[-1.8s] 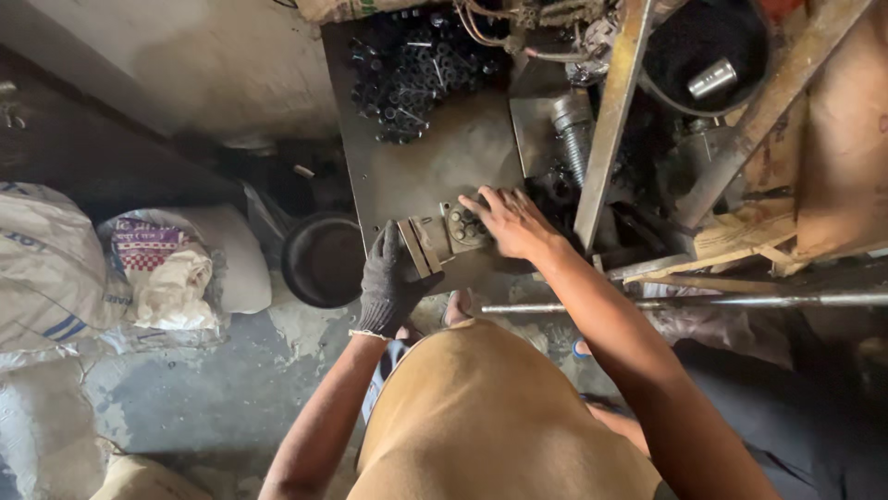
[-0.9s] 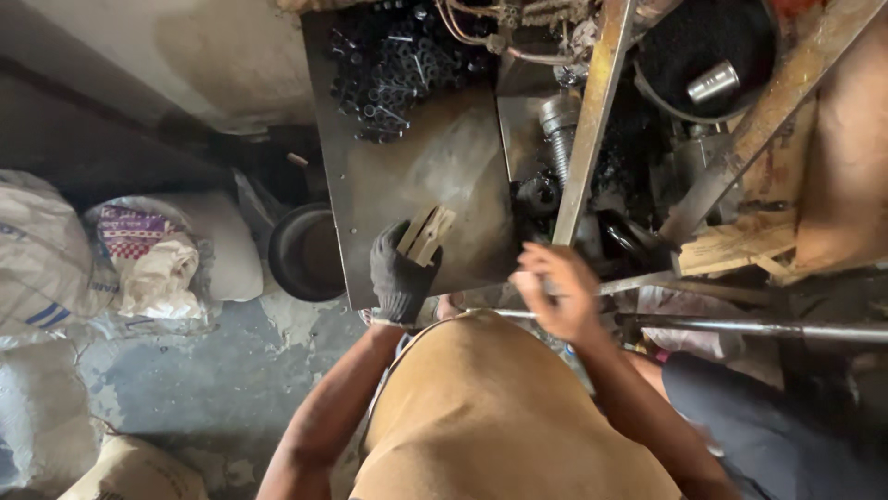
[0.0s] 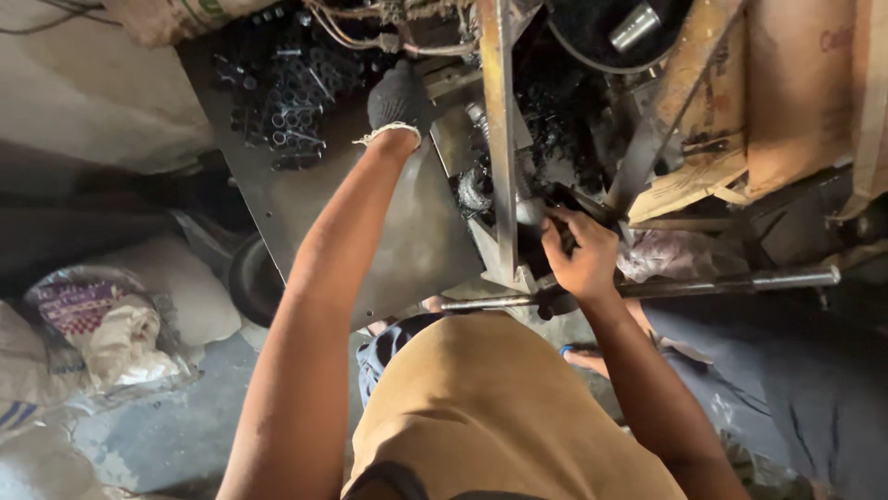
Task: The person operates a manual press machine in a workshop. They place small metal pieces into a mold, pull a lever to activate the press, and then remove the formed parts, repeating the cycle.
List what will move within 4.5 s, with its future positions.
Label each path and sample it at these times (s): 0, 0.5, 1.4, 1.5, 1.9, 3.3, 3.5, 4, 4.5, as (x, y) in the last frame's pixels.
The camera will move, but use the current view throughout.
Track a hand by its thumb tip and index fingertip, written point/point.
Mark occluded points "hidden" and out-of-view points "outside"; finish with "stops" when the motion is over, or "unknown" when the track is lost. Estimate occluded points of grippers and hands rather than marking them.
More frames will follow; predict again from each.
long steel clamp screw handle: (555, 299) (555, 299) (550, 294) (537, 291) (538, 279) (529, 291) (538, 291) (528, 286) (518, 283)
left hand: (433, 95)/(412, 74) (445, 95)/(432, 94) (363, 276)/(356, 252) (363, 290)/(355, 265) (365, 297)/(362, 273) (417, 353)/(395, 360) (427, 360)/(425, 345) (467, 315)/(455, 321) (460, 323)/(455, 322)
right hand: (548, 222)/(552, 211) (549, 223)/(556, 223) (648, 282)/(658, 265) (598, 268)/(605, 254) (487, 330)/(466, 314) (706, 201)/(686, 201) (709, 191)/(685, 192) (696, 189)/(681, 186) (659, 128)/(660, 111)

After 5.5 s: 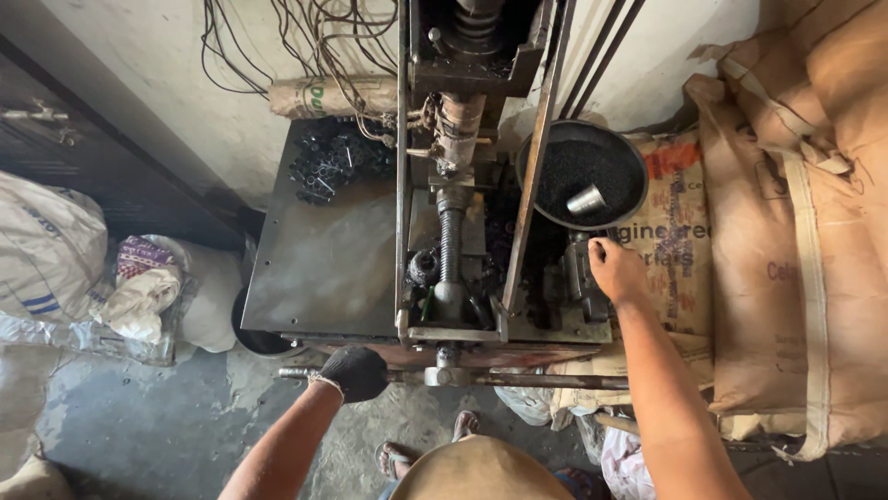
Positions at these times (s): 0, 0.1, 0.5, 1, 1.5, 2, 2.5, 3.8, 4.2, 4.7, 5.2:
long steel clamp screw handle: (447, 376) (446, 376) (449, 375) (450, 378) (450, 377) (451, 379) (454, 376) (460, 355) (458, 356) (452, 373) (455, 371)
left hand: (385, 378)/(376, 379) (382, 377)/(376, 379) (382, 375)/(374, 379) (384, 379)/(372, 381) (387, 377)/(374, 377) (387, 379)/(373, 379) (391, 376)/(379, 377) (396, 355)/(388, 354) (388, 360)/(375, 358) (352, 366)/(341, 364) (358, 371)/(347, 367)
right hand: (592, 245)/(594, 240) (593, 244)/(595, 240) (593, 244)/(596, 240) (596, 243)/(599, 240) (597, 242)/(600, 239) (602, 245)/(604, 242) (610, 243)/(608, 240) (620, 303)/(634, 278) (619, 298)/(633, 281) (617, 307)/(635, 295) (618, 306)/(640, 293)

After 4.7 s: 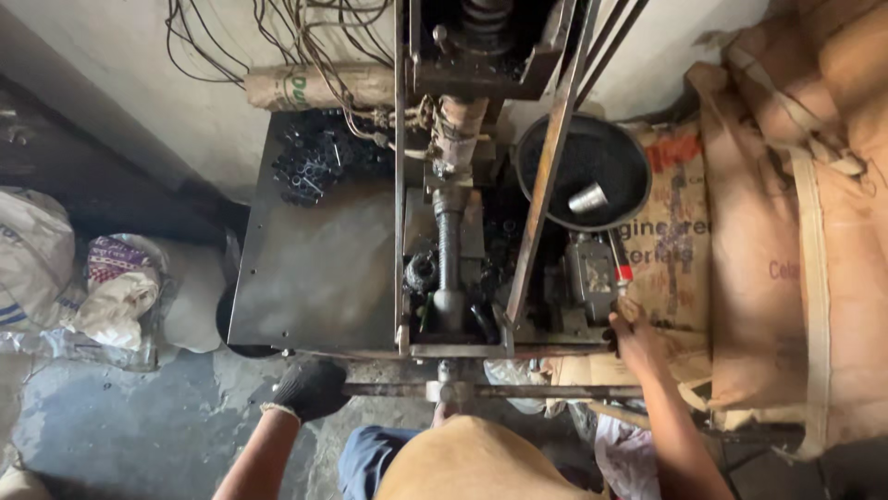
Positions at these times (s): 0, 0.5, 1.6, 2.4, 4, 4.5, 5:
small steel cup: (587, 199) (587, 199) (587, 199) (584, 207) hidden hidden outside
switch lever with red band: (620, 260) (618, 262) (607, 276) stops
right hand: (612, 315)/(628, 301) (612, 313)/(633, 299) (540, 24)/outside (596, 187)/(602, 193) unknown

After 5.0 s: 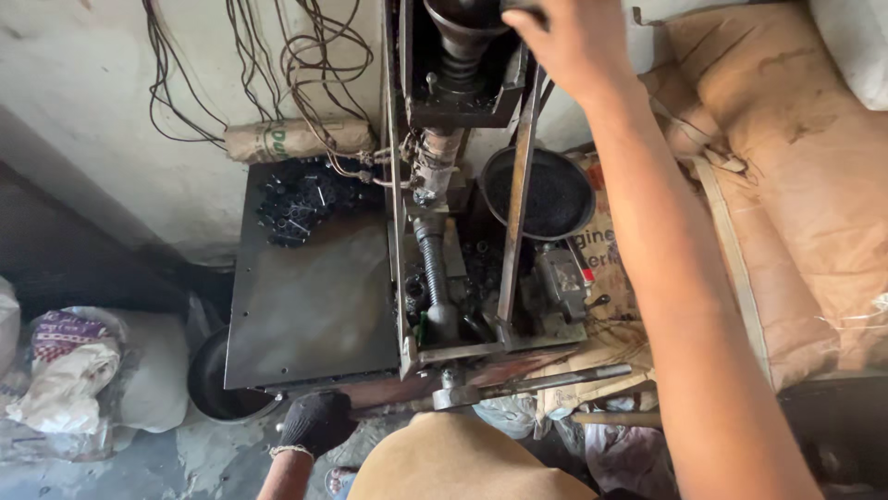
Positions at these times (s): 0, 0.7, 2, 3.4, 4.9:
long steel clamp screw handle: (454, 397) (458, 397) (456, 413) (466, 401) (472, 404)
small steel cup: (524, 11) (557, 217) stops
switch lever with red band: (583, 264) (591, 248) (576, 247) (588, 265) (579, 257)
right hand: (509, 23)/(527, 4) (581, 266)/(587, 264) (590, 251)/(593, 251) (602, 310)/(604, 300) (472, 227)/(474, 223)

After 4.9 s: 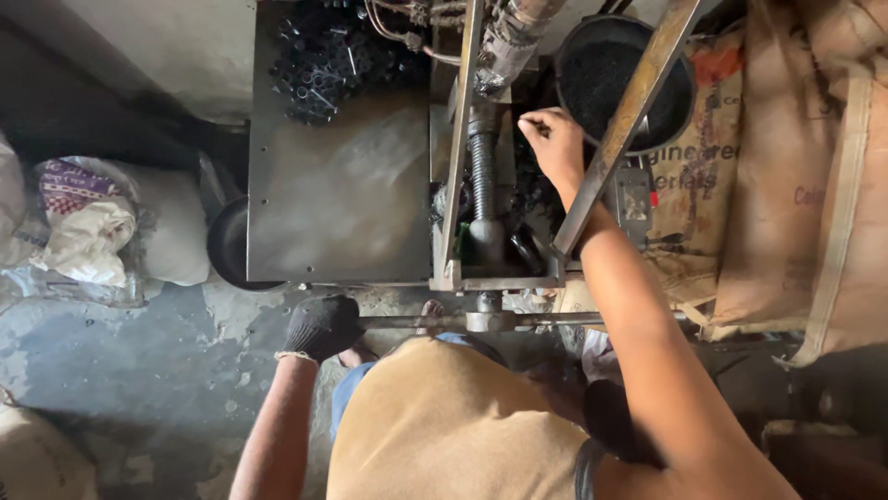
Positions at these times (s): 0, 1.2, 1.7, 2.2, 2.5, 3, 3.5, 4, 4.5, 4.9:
long steel clamp screw handle: (488, 321) (481, 311) (493, 315) (508, 329) (488, 315) (501, 316) (503, 319) (470, 314) stops
left hand: (359, 327)/(349, 322) (355, 317)/(343, 313) (357, 322)/(346, 319) (373, 325)/(363, 326) (398, 317)/(402, 304) (319, 265)/(325, 254) (318, 269)/(327, 257) (386, 204)/(388, 191) (451, 99)/(421, 74) (399, 117)/(380, 83)
right hand: (523, 123)/(526, 118) outside (724, 270)/(714, 275) (780, 310)/(744, 314) (730, 349)/(673, 351) (376, 314)/(389, 304) (690, 295)/(700, 293) (593, 186)/(595, 181) (499, 114)/(495, 122) (514, 121)/(515, 110)

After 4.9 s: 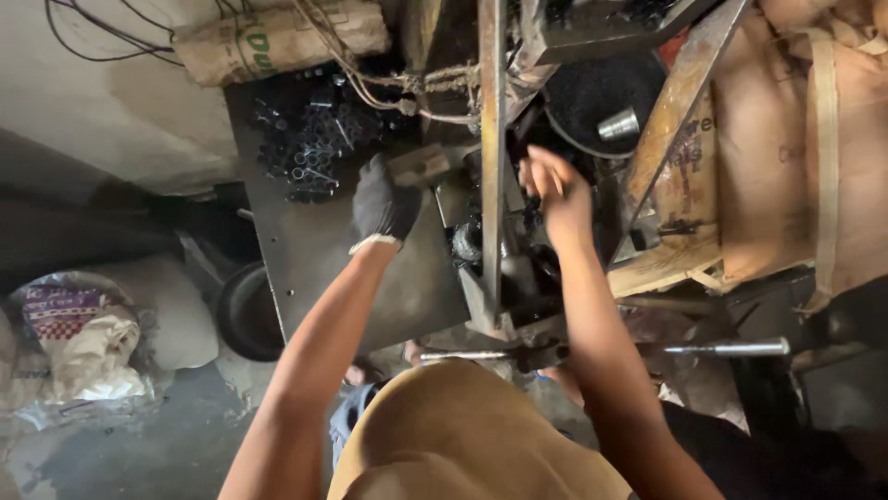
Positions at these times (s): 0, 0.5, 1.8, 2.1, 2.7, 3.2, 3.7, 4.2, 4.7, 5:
steel mold half with grooved plates: (413, 160) (351, 296) (377, 287) (341, 327) (333, 316) (334, 316) (339, 323) (324, 322) (355, 302) (402, 209)
steel mold half with core pins: (422, 171) (378, 287) (408, 293) (391, 287) (391, 287) (391, 287) (392, 296) (369, 313) (379, 301) (422, 215)
left hand: (413, 186)/(383, 156) (376, 325)/(328, 280) (402, 327)/(400, 263) (365, 347)/(325, 292) (353, 357)/(287, 295) (350, 358)/(301, 295) (353, 357)/(299, 299) (343, 358)/(308, 293) (383, 321)/(342, 294) (418, 237)/(393, 212)
right hand: (536, 170)/(531, 155) (537, 278)/(541, 266) (549, 272)/(549, 266) (467, 340)/(464, 333) (403, 272)/(410, 267) (388, 133)/(384, 135) (413, 311)/(375, 275) (369, 357)/(336, 303) (445, 337)/(446, 309) (542, 276)/(555, 259)

